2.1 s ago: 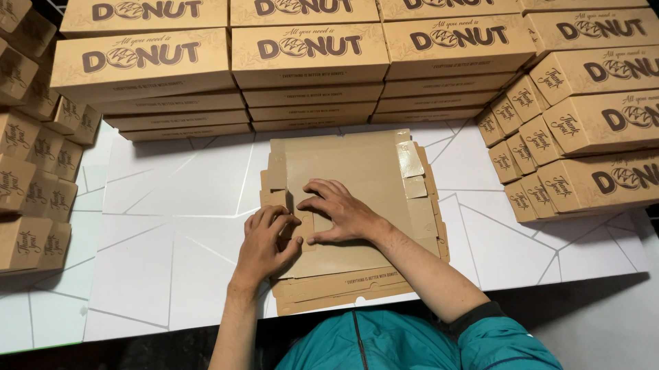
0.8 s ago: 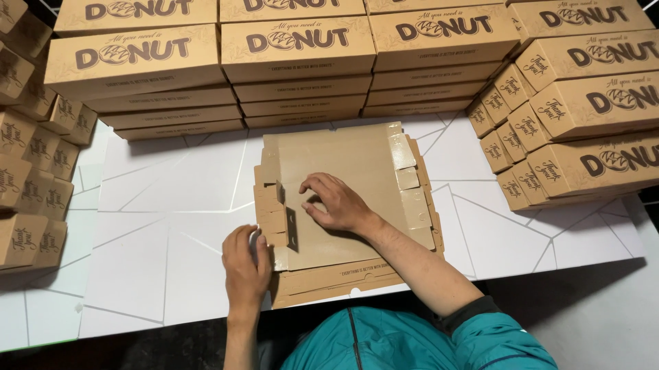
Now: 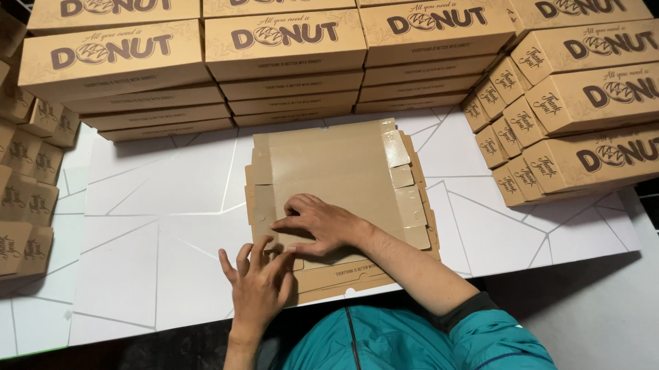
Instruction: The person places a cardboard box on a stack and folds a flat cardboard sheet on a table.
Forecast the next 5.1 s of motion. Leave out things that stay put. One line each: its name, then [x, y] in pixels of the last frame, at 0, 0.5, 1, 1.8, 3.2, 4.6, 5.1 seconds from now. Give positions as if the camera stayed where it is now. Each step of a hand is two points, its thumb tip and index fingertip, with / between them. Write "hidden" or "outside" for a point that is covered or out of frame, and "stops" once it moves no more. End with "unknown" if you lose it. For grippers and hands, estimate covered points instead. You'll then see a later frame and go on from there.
left hand: [289, 268]/[291, 255] [283, 256]/[283, 252] [286, 255]/[283, 254] [292, 261]/[285, 249] [323, 247]/[334, 214] [382, 158]/[383, 133] [388, 154]/[400, 124]
right hand: [289, 251]/[273, 228] [293, 258]/[279, 228] [300, 270]/[277, 227] [295, 260]/[277, 228] [397, 138]/[398, 116] [406, 132]/[394, 126] [411, 135]/[398, 135]

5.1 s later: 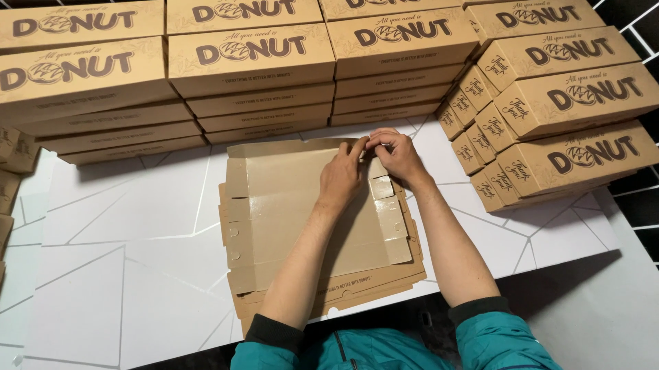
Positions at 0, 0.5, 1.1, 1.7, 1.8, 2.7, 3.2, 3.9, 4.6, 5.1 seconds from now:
left hand: [358, 166]/[367, 138] [360, 160]/[367, 141] [357, 148]/[355, 142] [351, 144]/[352, 134] [352, 144]/[353, 135] [355, 144]/[354, 136] [358, 143]/[352, 136] [355, 144]/[353, 136] [370, 152]/[364, 140] [328, 142]/[325, 125]
right hand: [378, 147]/[367, 148] [371, 145]/[369, 143] [364, 139]/[362, 142] [363, 135]/[360, 138] [366, 136]/[363, 138] [367, 141]/[365, 143] [365, 139]/[365, 145] [357, 145]/[355, 138] [362, 135]/[366, 129] [367, 136]/[365, 127]

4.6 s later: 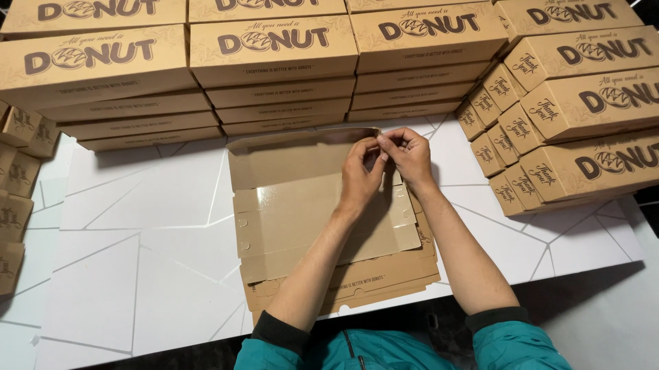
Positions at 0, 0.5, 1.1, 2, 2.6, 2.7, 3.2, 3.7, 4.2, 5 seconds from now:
brown cardboard donut box blank: [320, 199] [324, 198] [327, 188] [330, 190] [349, 196] [350, 195] stops
left hand: [386, 154]/[381, 141] [344, 143]/[342, 126] [245, 153]/[244, 138] [241, 157]/[254, 128] [272, 159]/[260, 134] [272, 158]/[261, 134] [284, 161]/[280, 140] [281, 157]/[278, 137] [273, 155]/[275, 136] [287, 157]/[282, 143]
right hand: [378, 136]/[383, 130] [383, 138]/[381, 128] [384, 132]/[387, 117] [276, 168]/[279, 121] [277, 154]/[283, 144] [281, 153]/[283, 139] [287, 149]/[289, 145] [291, 150]/[287, 148] [292, 151]/[287, 148] [295, 152]/[293, 146]

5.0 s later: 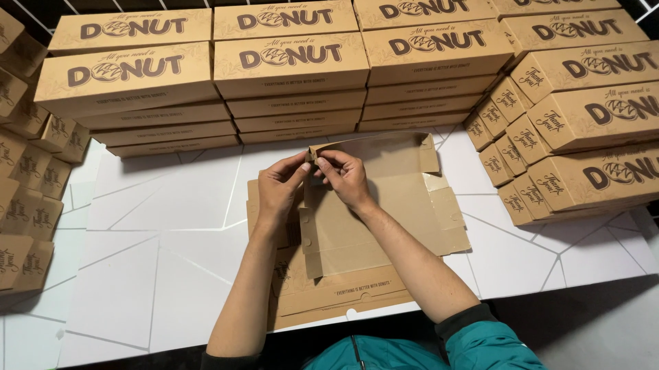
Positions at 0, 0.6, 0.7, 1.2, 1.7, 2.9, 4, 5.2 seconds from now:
right hand: [318, 160]/[316, 154] [315, 163]/[314, 157] [315, 164]/[313, 158] [311, 164]/[311, 159] [312, 166]/[314, 162] [311, 168]/[311, 164] [315, 163]/[316, 159] [311, 173]/[312, 168]

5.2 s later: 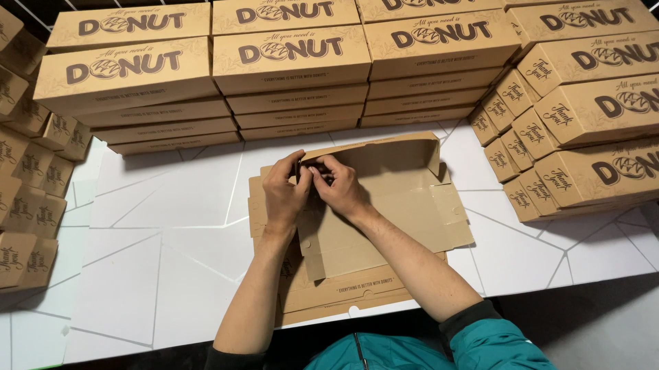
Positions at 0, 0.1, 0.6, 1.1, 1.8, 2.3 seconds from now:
brown cardboard donut box blank: [378, 200] [375, 200] [378, 199] [382, 200] [361, 197] [335, 190]
left hand: [301, 168]/[301, 153] [299, 164]/[297, 150] [311, 163]/[309, 145] [315, 165]/[311, 155] [285, 158]/[287, 145] [258, 162]/[252, 135]
right hand: [311, 171]/[312, 165] [311, 170]/[304, 156] [317, 163]/[313, 149] [322, 162]/[316, 153] [312, 176]/[301, 168] [380, 137]/[399, 103]

